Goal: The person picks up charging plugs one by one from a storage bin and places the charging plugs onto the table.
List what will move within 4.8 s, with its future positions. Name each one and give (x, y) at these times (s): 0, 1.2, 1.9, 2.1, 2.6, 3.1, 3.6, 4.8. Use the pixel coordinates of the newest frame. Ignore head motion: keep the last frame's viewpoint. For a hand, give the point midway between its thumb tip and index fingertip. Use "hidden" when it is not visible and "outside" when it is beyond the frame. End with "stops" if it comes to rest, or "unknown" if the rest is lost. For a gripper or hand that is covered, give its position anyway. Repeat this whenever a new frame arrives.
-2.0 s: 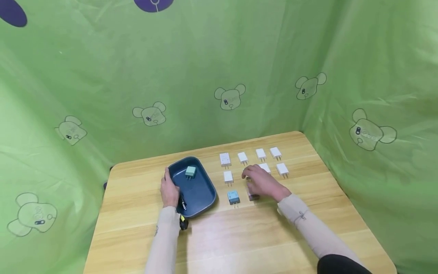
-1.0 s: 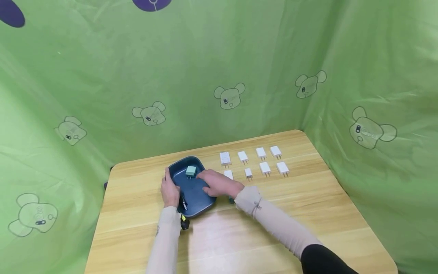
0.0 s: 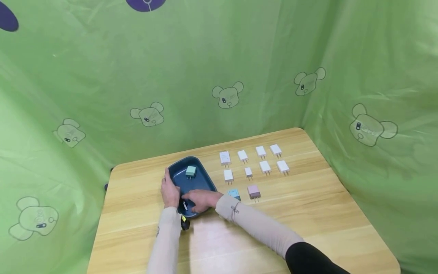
black charging plug: (183, 205) (187, 207) (188, 202) (189, 200) (191, 197) (194, 192) (197, 188) (219, 176)
right hand: (197, 202) (200, 206) (203, 204) (202, 203) (205, 198) (209, 192) (210, 189) (230, 180)

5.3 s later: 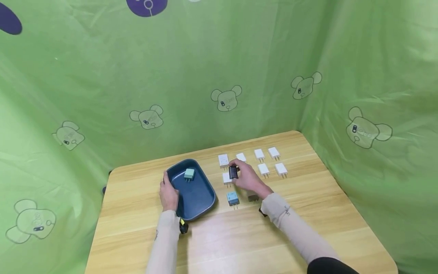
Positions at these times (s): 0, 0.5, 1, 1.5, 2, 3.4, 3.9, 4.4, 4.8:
black charging plug: (233, 172) (245, 169) (259, 169) (267, 173) (270, 181) (271, 191) stops
right hand: (242, 173) (253, 169) (267, 168) (277, 172) (281, 179) (282, 191) stops

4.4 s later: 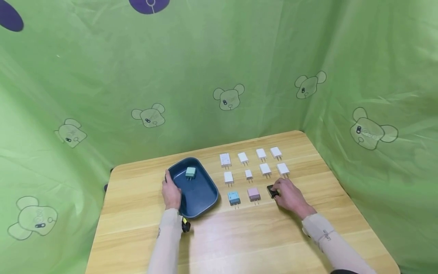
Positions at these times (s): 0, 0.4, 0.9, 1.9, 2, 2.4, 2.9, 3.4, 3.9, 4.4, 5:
right hand: (284, 193) (284, 194) (284, 193) (279, 177) (275, 172) (253, 163) (226, 162) (207, 171) (200, 177) stops

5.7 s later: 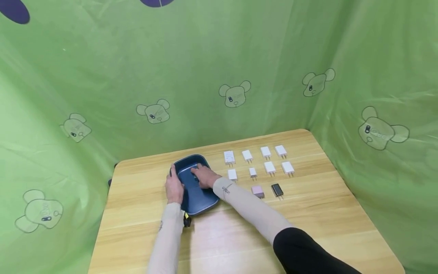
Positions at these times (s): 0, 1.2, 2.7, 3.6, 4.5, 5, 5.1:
mint green charging plug: (196, 170) (196, 175) (200, 182) (206, 174) (239, 162) (259, 159) (264, 159)
right hand: (207, 176) (207, 181) (209, 184) (214, 176) (245, 163) (265, 159) (269, 158)

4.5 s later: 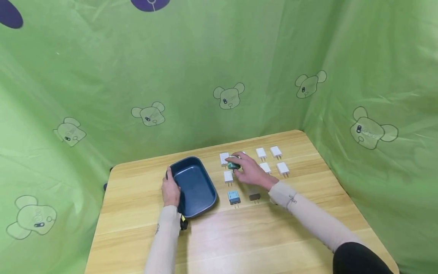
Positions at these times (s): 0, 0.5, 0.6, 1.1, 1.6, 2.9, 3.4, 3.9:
mint green charging plug: (234, 164) (254, 160) (259, 160) (278, 160) (288, 167) (290, 190) stops
right hand: (240, 164) (260, 159) (264, 158) (284, 160) (297, 167) (299, 187) stops

